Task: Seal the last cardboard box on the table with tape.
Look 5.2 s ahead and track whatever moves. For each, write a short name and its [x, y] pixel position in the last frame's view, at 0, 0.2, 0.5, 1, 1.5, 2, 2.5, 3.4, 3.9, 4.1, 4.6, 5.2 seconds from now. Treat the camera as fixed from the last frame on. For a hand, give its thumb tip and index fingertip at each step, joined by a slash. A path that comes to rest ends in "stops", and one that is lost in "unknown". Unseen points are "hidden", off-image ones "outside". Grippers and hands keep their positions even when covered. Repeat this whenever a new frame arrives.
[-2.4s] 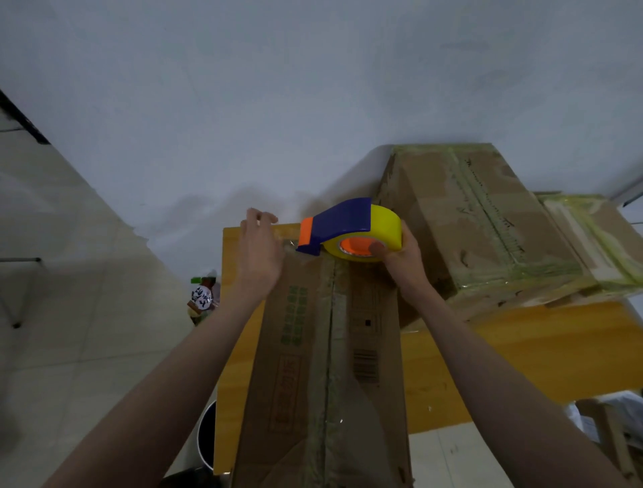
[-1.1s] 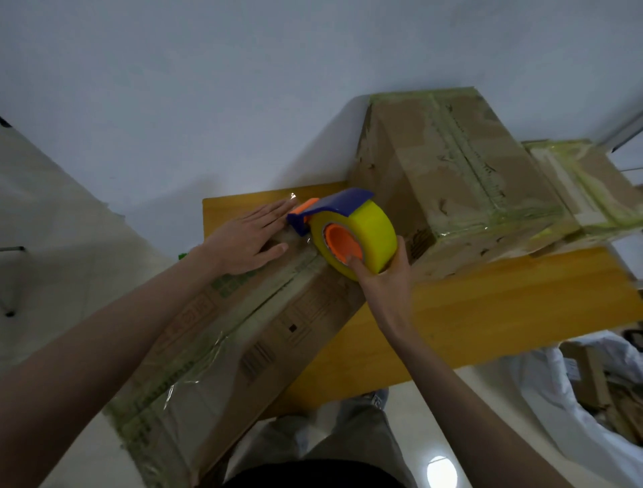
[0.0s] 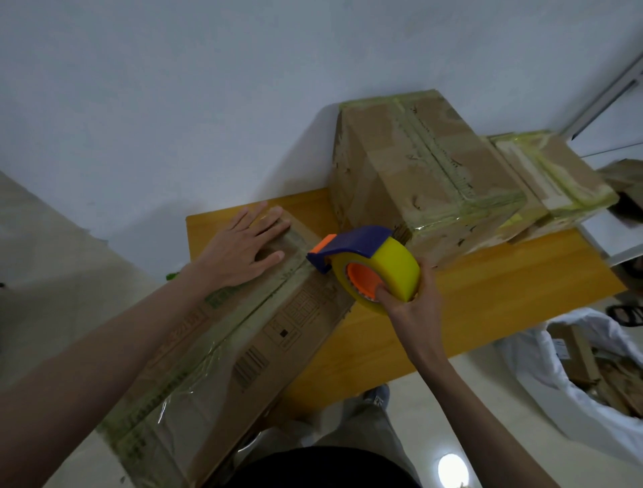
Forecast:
blue and orange tape dispenser with yellow tape: [370, 267] [371, 267] [371, 268] [405, 296] [405, 303] [410, 307] [445, 340] [447, 337] [443, 339] [427, 329] [430, 339] [440, 341]
long cardboard box with green and red print: [229, 337] [230, 338] [231, 338] [234, 342] [231, 344] [222, 340] [224, 338] [226, 330] [224, 329] [224, 327] stops
left hand: [282, 250]/[287, 217] [300, 258]/[307, 228] [307, 262]/[315, 232] [305, 267]/[316, 232] [326, 294]/[332, 248] [348, 326]/[351, 261] [352, 319]/[357, 265] [361, 304]/[368, 272] [362, 305]/[367, 274] [359, 303]/[366, 274] [357, 304]/[368, 271] [363, 295]/[370, 266]
right hand: [375, 281]/[397, 254] [375, 282]/[401, 254] [374, 284]/[395, 259] [410, 316]/[435, 285] [410, 322]/[433, 292] [412, 327]/[437, 297] [449, 361]/[479, 332] [446, 361]/[494, 318] [445, 352]/[453, 297] [419, 342]/[429, 297] [421, 340]/[437, 302] [440, 341]/[461, 299]

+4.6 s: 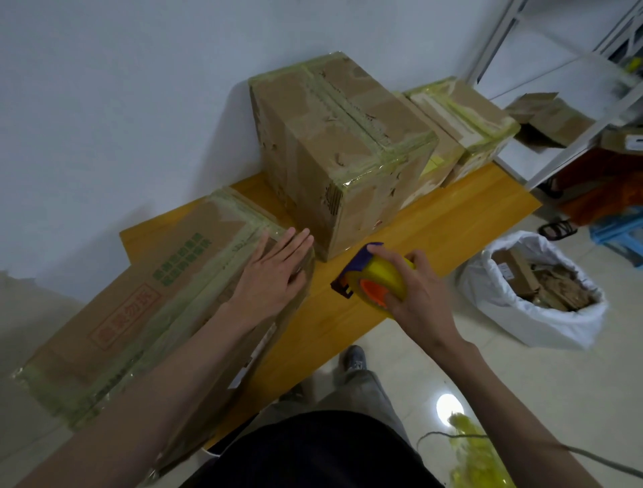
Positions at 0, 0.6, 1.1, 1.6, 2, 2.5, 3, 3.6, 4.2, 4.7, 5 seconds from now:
blue and orange tape dispenser with yellow tape: [374, 279] [381, 277] [364, 254] [355, 244] [358, 236] [366, 234] [371, 231] [388, 237] [392, 242] [385, 240] [377, 239]
long cardboard box with green and red print: [175, 322] [176, 320] [179, 320] [179, 321] [190, 314] [189, 315] [181, 318] [181, 320] [182, 319] [179, 318] [185, 318]
left hand: [306, 268]/[310, 235] [312, 260]/[312, 230] [294, 265]/[283, 228] [260, 234]/[245, 201] [225, 202]/[233, 197] [228, 192]/[227, 195] [287, 233]/[280, 234] [325, 262]/[313, 255] [326, 251]/[324, 255] [319, 246]/[314, 248] [241, 215]/[235, 195]
right hand: [367, 283]/[372, 243] [383, 278]/[390, 234] [374, 268]/[384, 212] [365, 258]/[372, 200] [368, 251]/[379, 193] [374, 248]/[391, 192] [381, 249]/[398, 189] [397, 254]/[418, 195] [402, 261]/[423, 202] [395, 258]/[415, 200] [386, 259]/[405, 199]

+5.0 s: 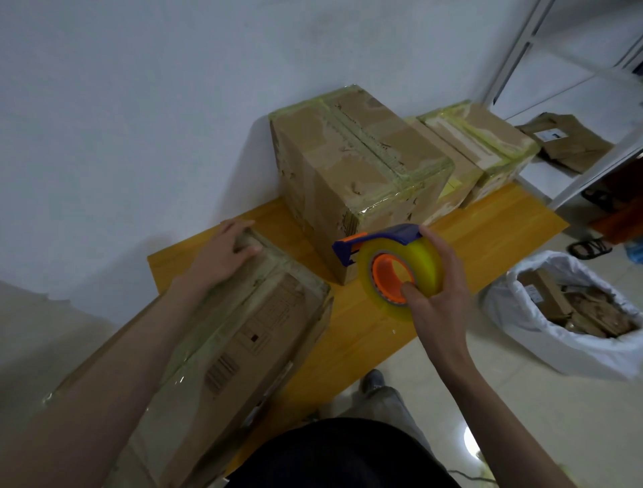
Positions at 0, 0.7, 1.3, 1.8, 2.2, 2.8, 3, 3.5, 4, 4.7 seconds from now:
blue and orange tape dispenser with yellow tape: [394, 270] [377, 261] [342, 232] [281, 249] [281, 261] [315, 259] [311, 243] [295, 234] [394, 274] [427, 282]
long cardboard box with green and red print: [206, 344] [224, 345] [224, 296] [216, 293] [217, 288] [238, 253] [239, 240] [241, 232] [246, 236] [263, 229]
left hand: [261, 243]/[255, 223] [275, 239]/[273, 239] [223, 217]/[228, 197] [209, 339]/[214, 299] [246, 384]/[224, 314] [257, 325]/[225, 286] [262, 303]/[231, 271] [273, 280]/[239, 251] [334, 289]/[313, 259] [405, 296]/[387, 283]
right hand: [403, 289]/[421, 230] [384, 278]/[406, 221] [352, 247]/[364, 188] [295, 261]/[296, 202] [296, 272]/[298, 213] [323, 273]/[348, 230] [321, 254]/[344, 210] [305, 238]/[327, 195] [417, 280]/[432, 248] [442, 283]/[445, 266]

